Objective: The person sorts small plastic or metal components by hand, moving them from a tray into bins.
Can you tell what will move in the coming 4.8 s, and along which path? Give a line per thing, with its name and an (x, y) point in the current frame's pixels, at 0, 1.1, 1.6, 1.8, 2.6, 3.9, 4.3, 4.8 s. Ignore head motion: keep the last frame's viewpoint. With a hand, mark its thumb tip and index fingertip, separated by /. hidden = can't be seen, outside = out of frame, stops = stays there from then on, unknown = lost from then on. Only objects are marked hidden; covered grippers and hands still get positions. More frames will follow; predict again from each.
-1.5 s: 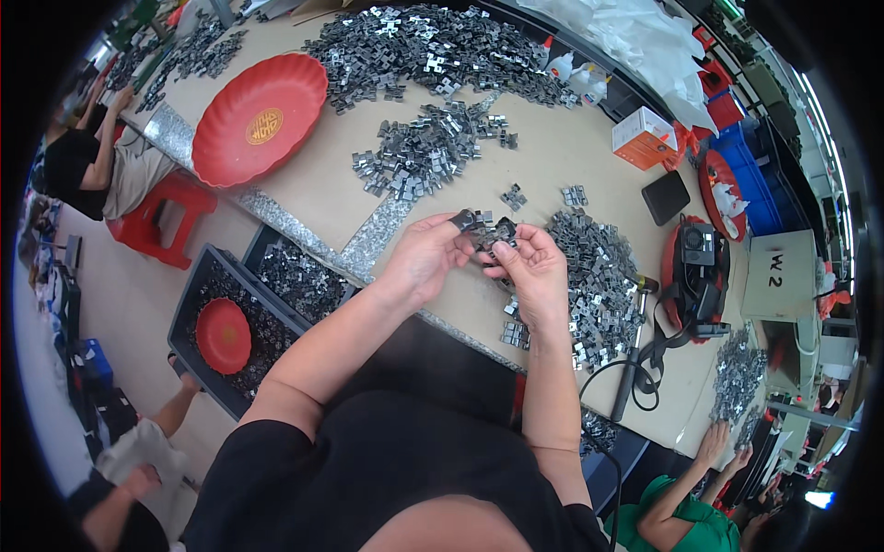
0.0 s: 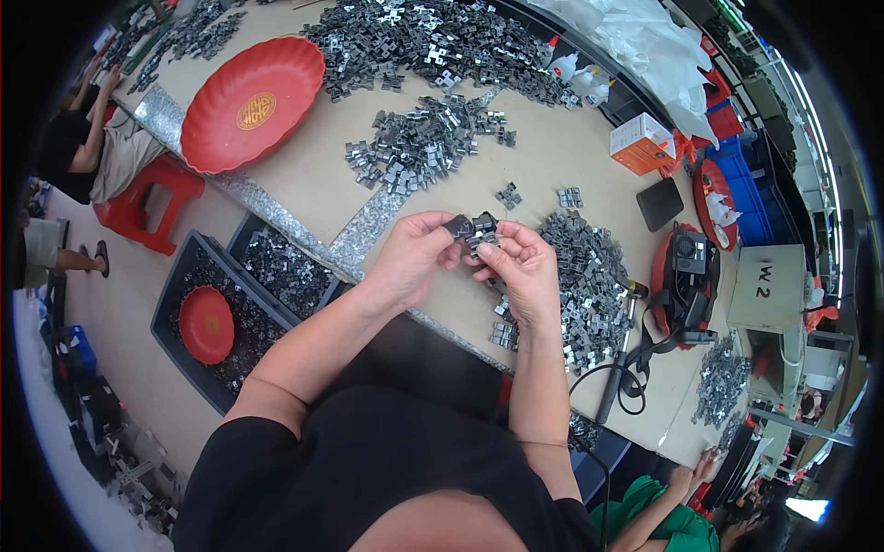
small metal hinge: (478, 232) (474, 235) (476, 235) (474, 242) (469, 256) hidden hidden hidden
small metal hinge: hidden hidden hidden hidden hidden (468, 209) (487, 229) (481, 233)
left hand: (461, 235)/(474, 234) (455, 233)/(468, 231) (468, 250)/(480, 235) (462, 260)/(477, 244) (376, 191)/(387, 170) (457, 216)/(465, 201) (476, 223)/(479, 218) (472, 238)/(475, 225)
right hand: (484, 248)/(487, 230) (478, 251)/(481, 231) (490, 248)/(489, 239) (484, 256)/(485, 249) (491, 241)/(500, 238) (515, 230)/(516, 218) (508, 242)/(513, 230) (496, 246)/(500, 231)

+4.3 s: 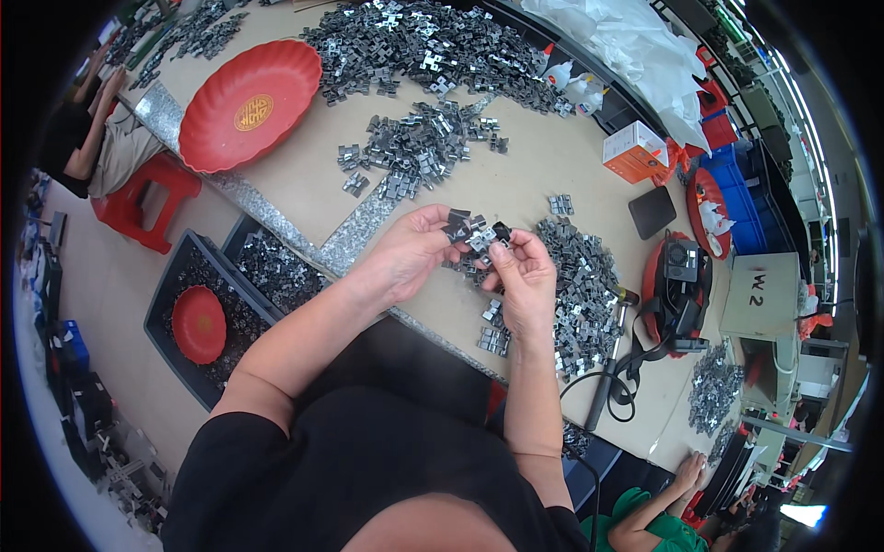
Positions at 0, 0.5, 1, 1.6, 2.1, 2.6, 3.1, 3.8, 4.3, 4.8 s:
small metal hinge: (477, 235) (471, 238) (468, 242) (471, 245) (466, 241) (453, 248) (493, 240) hidden hidden hidden
small pile of metal hinges: (418, 145) (418, 145) (418, 145) (418, 145) (418, 145) (418, 145) (418, 145) (418, 145) (418, 145) (400, 144)
left hand: (466, 228)/(469, 223) (462, 243)/(465, 230) (454, 248)/(463, 233) (459, 253)/(467, 241) (458, 252)/(464, 232) (446, 259)/(454, 257) (471, 260)/(486, 262) (476, 293)/(484, 239) (543, 304)/(556, 250) (491, 143)/(489, 124)
right hand: (497, 247)/(502, 235) (485, 251)/(490, 237) (482, 252)/(483, 244) (484, 255)/(486, 247) (478, 252)/(478, 250) (469, 257)/(479, 255) (507, 249)/(499, 246) (583, 265)/(586, 262) (596, 236)/(608, 241) (556, 211)/(563, 193)

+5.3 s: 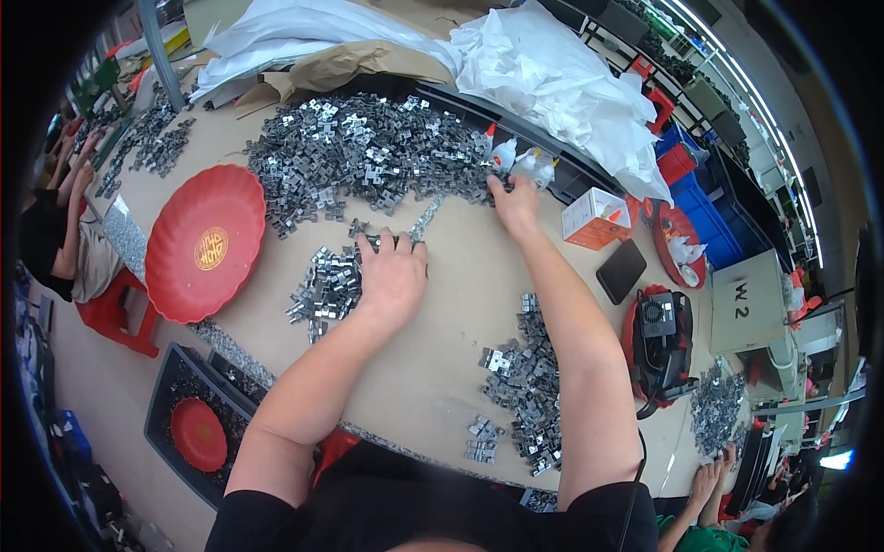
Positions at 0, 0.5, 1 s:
handful of metal hinges: (479, 186) (443, 223) (431, 289)
left hand: (412, 266)/(413, 250) (409, 266)/(410, 256) (405, 272)/(407, 267)
right hand: (489, 183)/(512, 181) (448, 201)/(472, 186) (445, 276)/(452, 269)

